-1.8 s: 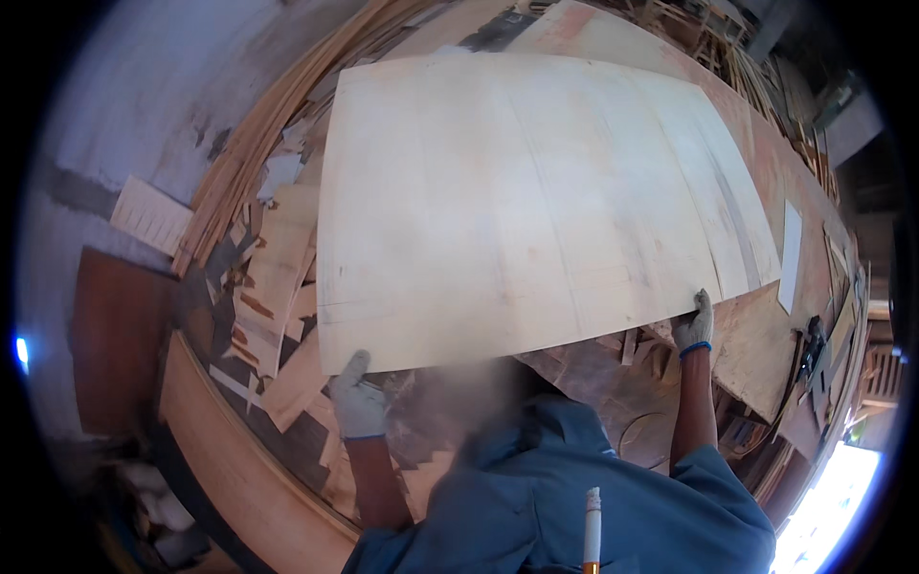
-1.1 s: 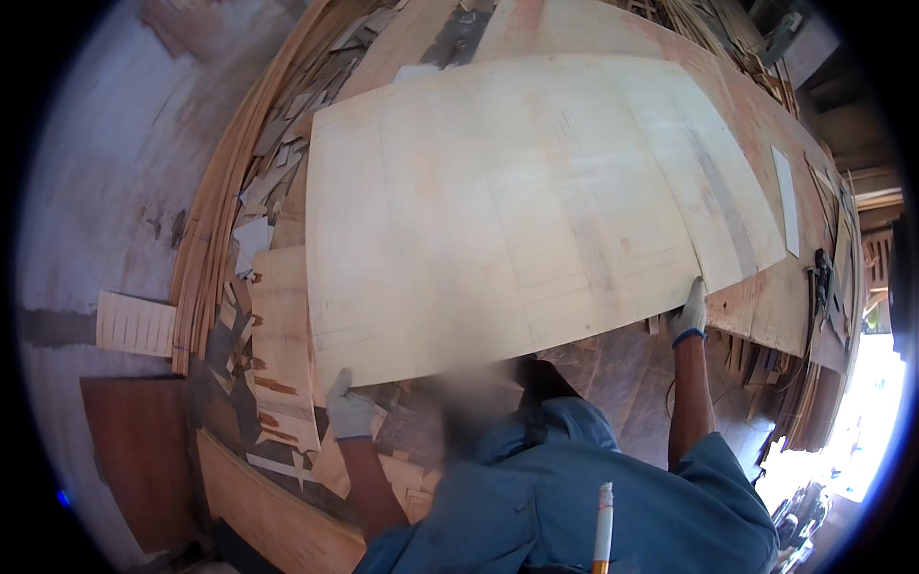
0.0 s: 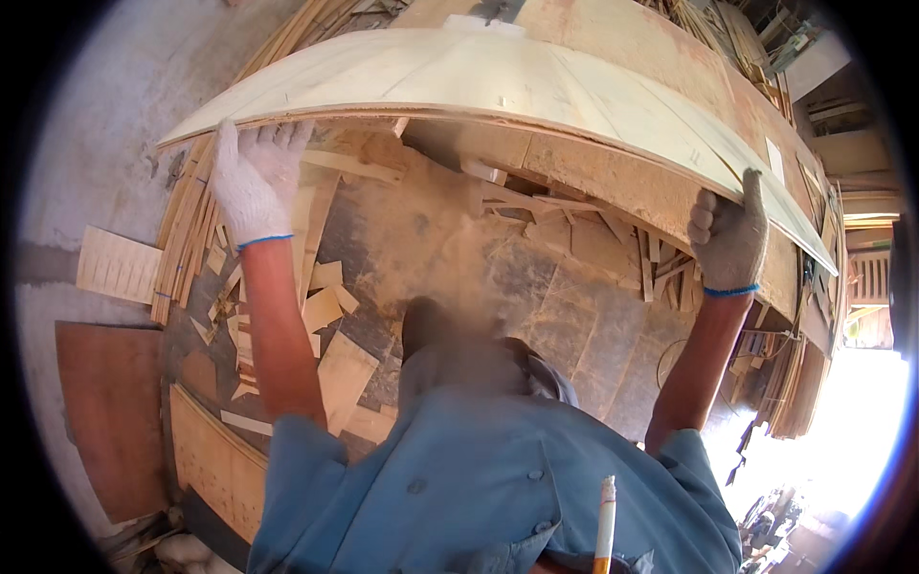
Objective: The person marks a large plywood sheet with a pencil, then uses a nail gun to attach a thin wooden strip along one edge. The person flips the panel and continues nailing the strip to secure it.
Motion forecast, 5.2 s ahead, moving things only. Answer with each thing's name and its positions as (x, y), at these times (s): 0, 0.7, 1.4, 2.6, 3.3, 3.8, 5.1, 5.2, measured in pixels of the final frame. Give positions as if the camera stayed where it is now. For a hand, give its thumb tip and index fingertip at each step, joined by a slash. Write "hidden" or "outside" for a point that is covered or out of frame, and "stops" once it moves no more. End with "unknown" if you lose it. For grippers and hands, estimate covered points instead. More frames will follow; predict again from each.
large pale plywood sheet: (491, 77) (512, 153) (513, 153) (486, 164) (470, 150) (445, 146) (451, 118) (451, 119)
left hand: (237, 120)/(265, 101) (466, 228)/(477, 237) (348, 271)/(372, 262) (273, 230)/(293, 223) (296, 264)/(319, 255) (256, 233)/(273, 226) (269, 186)/(286, 183) (269, 187)/(287, 184)
right hand: (752, 169)/(715, 172) (687, 265)/(678, 271) (620, 295)/(598, 290) (589, 341)/(570, 320) (637, 302)/(616, 287) (572, 324)/(553, 307) (566, 287)/(551, 277) (569, 288)/(553, 278)

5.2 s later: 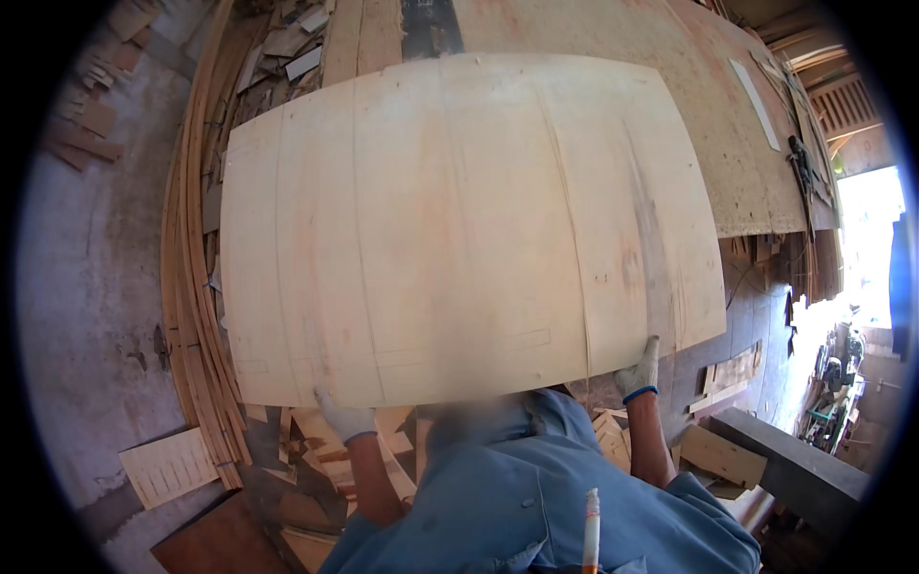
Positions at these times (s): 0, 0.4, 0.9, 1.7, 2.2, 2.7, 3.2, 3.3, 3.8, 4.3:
large pale plywood sheet: (467, 217) (464, 216) (467, 208) (460, 210) (461, 191) (464, 183) (465, 161) (466, 162) (463, 158) (453, 150)
left hand: (315, 387)/(326, 367) (311, 379)/(323, 356) (312, 366)/(324, 342) (316, 378)/(331, 352) (311, 355)/(327, 334) (313, 347)/(328, 323) (306, 310)/(325, 284) (309, 312)/(327, 291) (367, 315)/(373, 307) (367, 319)/(373, 312)
right hand: (650, 336)/(631, 328) (636, 336)/(628, 329) (649, 322)/(629, 314) (648, 331)/(634, 324) (649, 304)/(629, 296) (651, 291)/(632, 282) (645, 257)/(625, 247) (646, 258)/(625, 250) (595, 280)/(587, 275) (603, 273)/(588, 277)

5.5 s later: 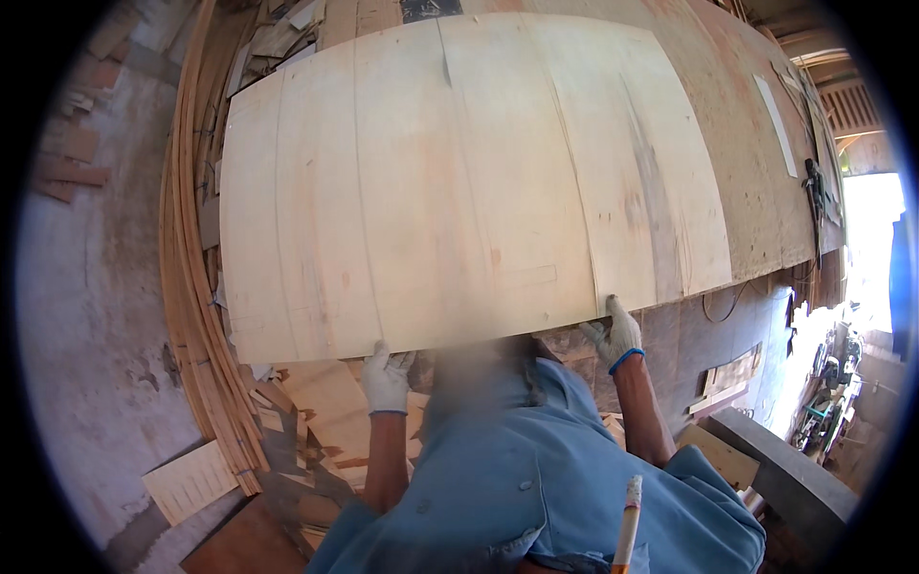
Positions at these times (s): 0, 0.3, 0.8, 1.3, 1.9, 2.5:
large pale plywood sheet: (468, 169) (465, 153) (461, 137) (458, 133) (458, 107) (453, 99)
left hand: (379, 343)/(381, 334) (374, 319)/(375, 311) (373, 297)/(374, 290) (373, 292)/(374, 286) (369, 257)/(370, 250) (368, 239)/(369, 236)
right hand: (607, 302)/(598, 300) (608, 279)/(595, 280) (603, 260)/(593, 260) (606, 248)/(591, 249) (605, 215)/(592, 218) (599, 194)/(587, 197)

